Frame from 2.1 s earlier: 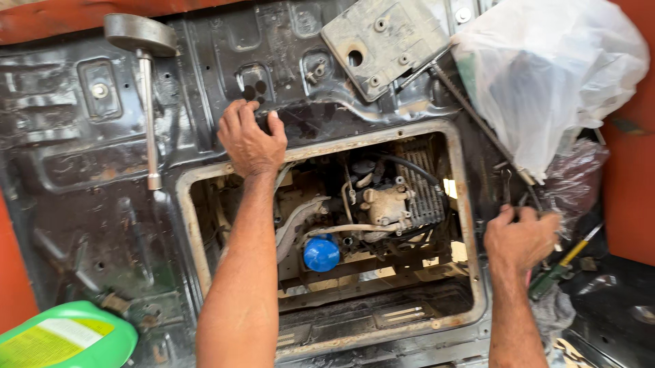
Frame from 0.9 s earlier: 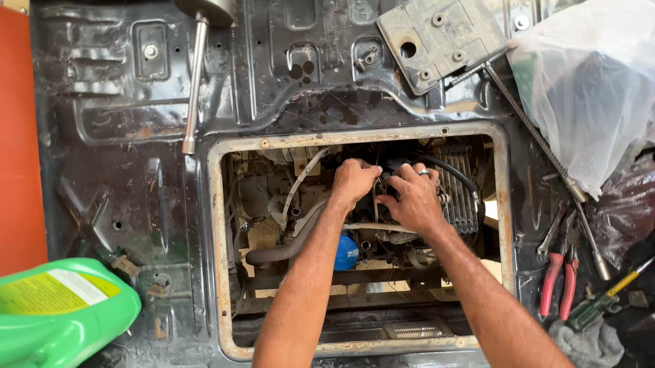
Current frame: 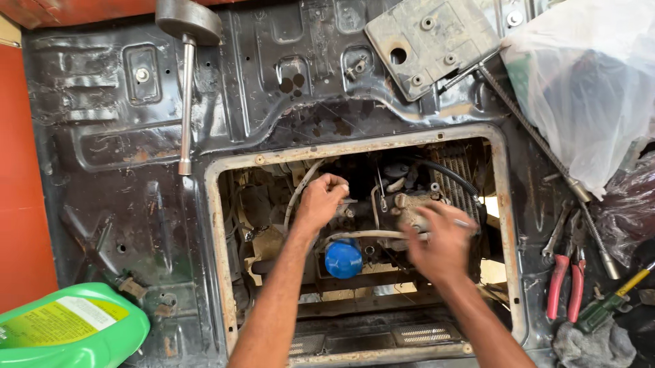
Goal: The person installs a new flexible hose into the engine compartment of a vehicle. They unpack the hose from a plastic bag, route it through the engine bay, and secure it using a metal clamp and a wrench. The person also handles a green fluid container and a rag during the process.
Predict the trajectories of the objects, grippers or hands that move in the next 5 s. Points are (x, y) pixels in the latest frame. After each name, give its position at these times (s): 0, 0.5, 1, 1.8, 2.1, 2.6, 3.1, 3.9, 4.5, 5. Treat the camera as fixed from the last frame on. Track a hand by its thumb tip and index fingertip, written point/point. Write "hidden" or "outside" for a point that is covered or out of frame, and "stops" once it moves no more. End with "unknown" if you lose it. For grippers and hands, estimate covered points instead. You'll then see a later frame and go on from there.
left hand: (345, 189)/(346, 187) (371, 181)/(362, 180) (365, 182)/(362, 180) (362, 178)/(360, 175) (363, 178)/(361, 174) (375, 175)/(365, 175) (373, 179)/(367, 178) (367, 177)/(364, 174) (355, 193)/(354, 200) (358, 189)/(357, 191)
right hand: (408, 226)/(420, 212) (522, 229)/(533, 225) (522, 228)/(532, 224) (525, 229)/(535, 223) (526, 228)/(535, 224) (527, 226)/(536, 222) (530, 223)/(544, 215) (534, 227)/(542, 222) (531, 224)/(540, 217) (535, 220)/(549, 212)

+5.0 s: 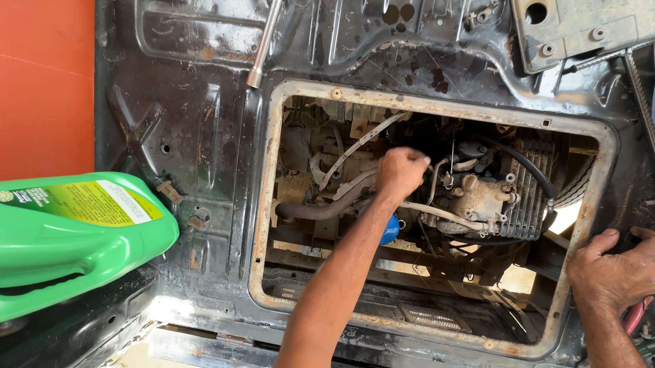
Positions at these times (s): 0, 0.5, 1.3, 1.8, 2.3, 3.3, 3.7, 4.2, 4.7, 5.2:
T-handle socket wrench with ribbed steel bar: (645, 112) (645, 112) (645, 112) (645, 112) (645, 112) (654, 132) outside (617, 270) (594, 216) (608, 181)
left hand: (427, 160)/(424, 162) (446, 152)/(434, 155) (443, 156)/(435, 152) (438, 160)/(432, 164) (427, 155)/(404, 145) (408, 291)/(394, 280) (407, 286)/(395, 279) (407, 283)/(394, 277) stops
right hand: (612, 250)/(634, 246) (611, 252)/(631, 247) (611, 254)/(627, 249) (609, 251)/(631, 249) (616, 243)/(648, 246) outside outside outside outside outside

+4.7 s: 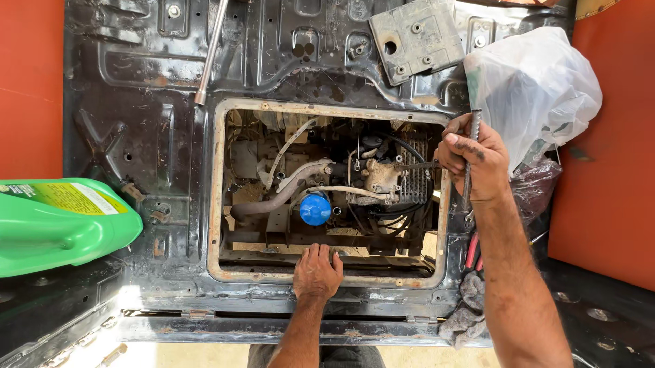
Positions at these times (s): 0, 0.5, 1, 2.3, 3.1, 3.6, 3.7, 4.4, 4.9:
T-handle socket wrench with ribbed steel bar: (432, 165) (442, 145) hidden (425, 151) (433, 162) (426, 165) stops
left hand: (335, 255)/(326, 256) (333, 254)/(324, 254) (390, 163)/(386, 150) (454, 171)/(425, 112) (424, 160)/(420, 152) (421, 165)/(423, 154) (413, 168)/(420, 157) (418, 169)/(422, 150) (422, 173)/(409, 153)
right hand: (452, 139)/(452, 138) (454, 109)/(476, 110) (459, 134)/(485, 81) (428, 133)/(437, 123) (455, 152)/(462, 137) (476, 150)/(448, 150) (475, 153)/(444, 150) (444, 165)/(442, 169) (440, 157)/(437, 159)

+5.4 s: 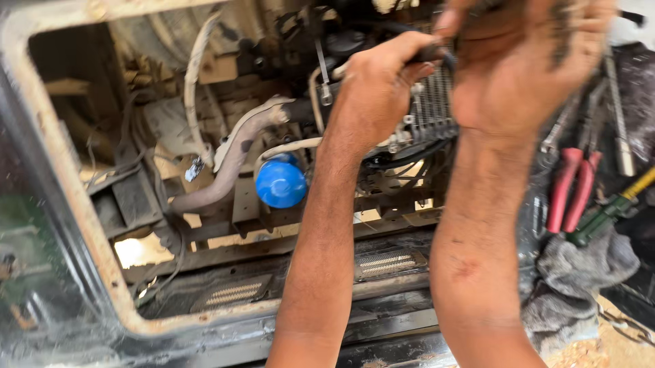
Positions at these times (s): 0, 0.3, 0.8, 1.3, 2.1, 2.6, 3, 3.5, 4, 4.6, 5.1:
T-handle socket wrench with ribbed steel bar: (446, 55) (450, 44) (527, 30) (564, 45) (654, 30) (498, 163) (509, 179) (475, 122) (473, 96) (448, 82) (476, 75)
left hand: (425, 68)/(436, 37) (454, 54)/(444, 34) (484, 62)/(491, 34) (435, 114)/(449, 91) (429, 112)/(440, 22) (583, 353)/outside outside/(477, 32) (420, 144)/(426, 111) (446, 114)/(427, 76) (437, 116)/(425, 81) (418, 120)/(446, 96)

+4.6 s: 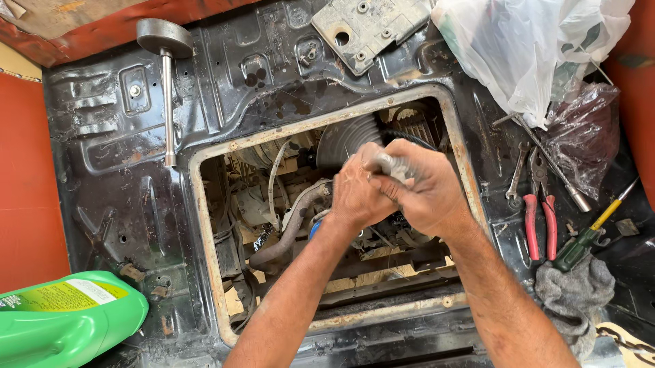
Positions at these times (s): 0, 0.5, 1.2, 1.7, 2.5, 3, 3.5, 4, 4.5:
T-handle socket wrench with ribbed steel bar: (387, 167) (399, 162) (350, 151) (332, 145) (344, 145) (353, 165) (363, 154) (363, 150) (370, 143)
left hand: (398, 186)/(387, 168) (386, 188)/(399, 175) (356, 176)/(368, 166) (343, 153)/(350, 138) (355, 144)/(355, 91) (363, 190)/(367, 177) (371, 169)/(375, 146) (375, 159)/(361, 145) (378, 157)/(363, 149)
right hand: (376, 179)/(375, 166) (387, 172)/(382, 147) (323, 178)/(347, 134) (348, 131)/(355, 122) (325, 174)/(330, 157) (351, 121)/(335, 139) (358, 164)/(355, 140) (353, 164)/(352, 148) (358, 157)/(355, 142)

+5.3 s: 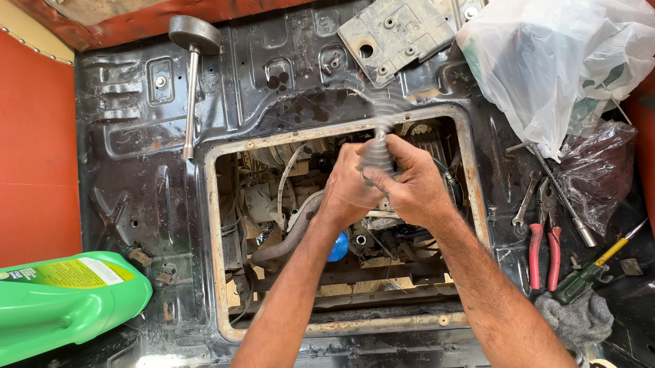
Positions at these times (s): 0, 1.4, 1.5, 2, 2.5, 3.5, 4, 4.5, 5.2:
T-handle socket wrench with ribbed steel bar: (378, 158) (359, 129) (359, 131) (406, 109) hidden (501, 142) (467, 134) (467, 134) hidden
long thin metal bolt: hidden hidden hidden hidden hidden hidden hidden (286, 99) (225, 69)
left hand: (382, 179)/(376, 158) (371, 208)/(359, 191) (374, 208)/(364, 192) (380, 193)/(370, 189) (396, 218)/(393, 205) (395, 189)/(390, 180) (388, 175)/(385, 176) (273, 96)/(272, 98) (241, 91)/(235, 77)
right hand: (367, 172)/(366, 153) (450, 135)/(459, 130) (450, 137)/(445, 130) (435, 136)/(441, 126) (545, 122)/(517, 133) (494, 158)/(497, 153) (465, 163)/(469, 159) (485, 158)/(491, 155) unknown

